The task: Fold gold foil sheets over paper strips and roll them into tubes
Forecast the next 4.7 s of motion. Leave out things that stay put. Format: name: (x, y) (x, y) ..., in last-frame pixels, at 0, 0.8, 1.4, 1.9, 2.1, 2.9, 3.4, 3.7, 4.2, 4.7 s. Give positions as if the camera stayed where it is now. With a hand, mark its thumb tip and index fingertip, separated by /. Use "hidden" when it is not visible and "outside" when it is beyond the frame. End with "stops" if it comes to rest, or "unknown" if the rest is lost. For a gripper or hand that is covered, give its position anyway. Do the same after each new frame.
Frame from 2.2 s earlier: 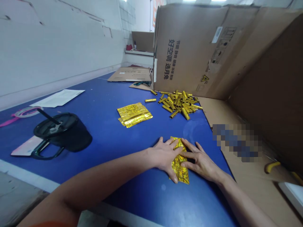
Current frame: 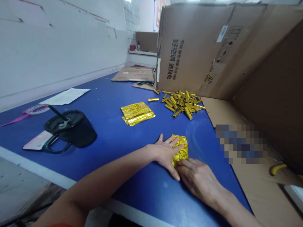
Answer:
left hand: (176, 177)/(184, 145) (177, 166)/(179, 167) (176, 161)/(177, 160) (175, 161)/(173, 161) (173, 160)/(173, 161) (173, 157)/(175, 158) (175, 156)/(176, 155) (171, 154)/(173, 155) (173, 159)/(174, 155) (172, 157)/(174, 154)
right hand: (182, 172)/(179, 177) (182, 162)/(182, 170) (186, 160)/(182, 163) (184, 157)/(184, 162) (184, 157)/(183, 161) (184, 156)/(184, 160) (184, 156)/(184, 160) (184, 157)/(184, 160) (184, 168)/(177, 166) (179, 175)/(173, 177)

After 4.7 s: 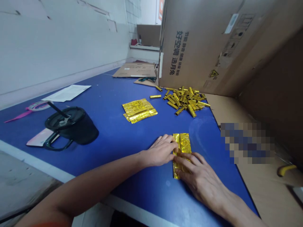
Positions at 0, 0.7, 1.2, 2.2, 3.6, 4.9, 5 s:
left hand: (175, 156)/(177, 153) (173, 155)/(188, 152) (178, 156)/(187, 152) (182, 160)/(185, 149) (181, 161)/(187, 149) (177, 152)/(186, 145) (177, 152)/(186, 145)
right hand: (182, 174)/(175, 176) (183, 175)/(174, 179) (182, 188)/(174, 178) (184, 204)/(174, 184) (188, 156)/(185, 143) (180, 182)/(177, 177) (180, 184)/(175, 178)

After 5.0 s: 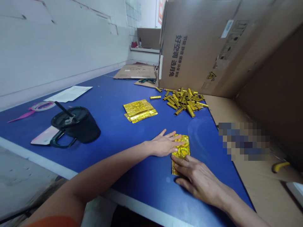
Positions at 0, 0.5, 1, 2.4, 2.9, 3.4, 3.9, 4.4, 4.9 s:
gold foil sheet: (181, 154) (181, 154) (180, 155) (182, 147) (182, 148) (181, 148) (181, 147) stops
left hand: (176, 150)/(185, 143) (177, 150)/(185, 143) (176, 151)/(185, 144) (175, 161)/(176, 158) (176, 158)/(176, 157) (175, 157)/(182, 154) (178, 160)/(181, 158) stops
right hand: (179, 179)/(175, 174) (180, 193)/(174, 189) (185, 176)/(180, 171) (188, 162)/(187, 169) (185, 153)/(187, 160) (187, 154)/(184, 156) (187, 153)/(184, 156) (187, 154)/(187, 154) (185, 167)/(181, 167)

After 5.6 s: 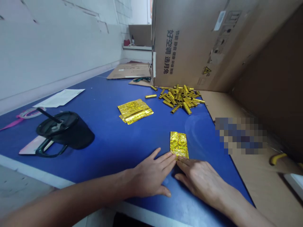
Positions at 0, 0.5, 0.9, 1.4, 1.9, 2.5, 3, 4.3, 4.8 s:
gold foil sheet: (179, 145) (179, 146) (179, 145) (183, 145) (184, 146) (185, 148) (185, 148) (184, 147) (184, 152)
left hand: (174, 197)/(179, 162) (176, 193)/(176, 160) (179, 193)/(176, 159) (172, 155)/(174, 142) (173, 143)/(175, 137) (176, 138)/(173, 131) (170, 150)/(175, 145) (168, 149)/(174, 139) (166, 144)/(167, 136)
right hand: (179, 175)/(176, 168) (180, 176)/(178, 172) (180, 177)/(178, 173) (172, 190)/(166, 163) (168, 203)/(164, 164) (165, 203)/(162, 163) (167, 198)/(163, 165) (169, 183)/(166, 159) (168, 196)/(161, 163)

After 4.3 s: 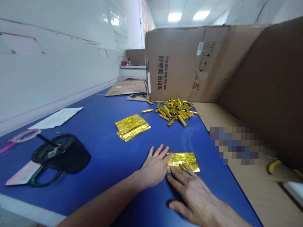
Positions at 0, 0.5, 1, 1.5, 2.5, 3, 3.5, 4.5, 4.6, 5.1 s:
gold foil sheet: (183, 162) (183, 168) (183, 169) (187, 203) (180, 180) (178, 179) (177, 176) (183, 177) stops
left hand: (167, 166)/(173, 154) (165, 160)/(166, 151) (168, 162)/(170, 159) (177, 178)/(175, 180) (171, 159)/(168, 162) (169, 158)/(167, 161) (167, 157)/(169, 154) (171, 166)/(174, 169) stops
right hand: (170, 206)/(166, 177) (170, 222)/(160, 183) (170, 225)/(161, 197) (179, 171)/(181, 180) (185, 160)/(184, 167) (183, 160)/(185, 168) (184, 159)/(186, 168) (186, 160)/(184, 162) (186, 161)/(184, 162) (186, 161)/(180, 159)

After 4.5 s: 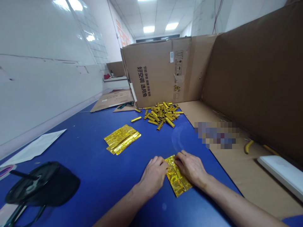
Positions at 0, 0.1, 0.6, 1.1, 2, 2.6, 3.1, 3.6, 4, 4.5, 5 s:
gold foil sheet: (178, 177) (178, 177) (177, 175) (178, 175) (178, 174) (176, 174) (176, 174) (176, 174) (176, 174) (174, 174) (174, 169)
left hand: (165, 169)/(168, 171) (165, 169)/(168, 171) (165, 168)/(168, 170) (166, 169)/(168, 170) (180, 182)/(170, 175) (176, 186)/(175, 168) (177, 185)/(176, 168) (176, 184)/(174, 166) (177, 185)/(173, 165) (177, 185)/(173, 165) (171, 179)/(170, 160)
right hand: (178, 160)/(177, 161) (178, 160)/(177, 162) (177, 160)/(173, 160) (177, 161)/(173, 160) (179, 165)/(177, 162) (179, 165)/(176, 161) (178, 163)/(174, 162) (180, 162)/(176, 163) (181, 162)/(178, 164) (174, 177)/(171, 160) (180, 180)/(173, 156)

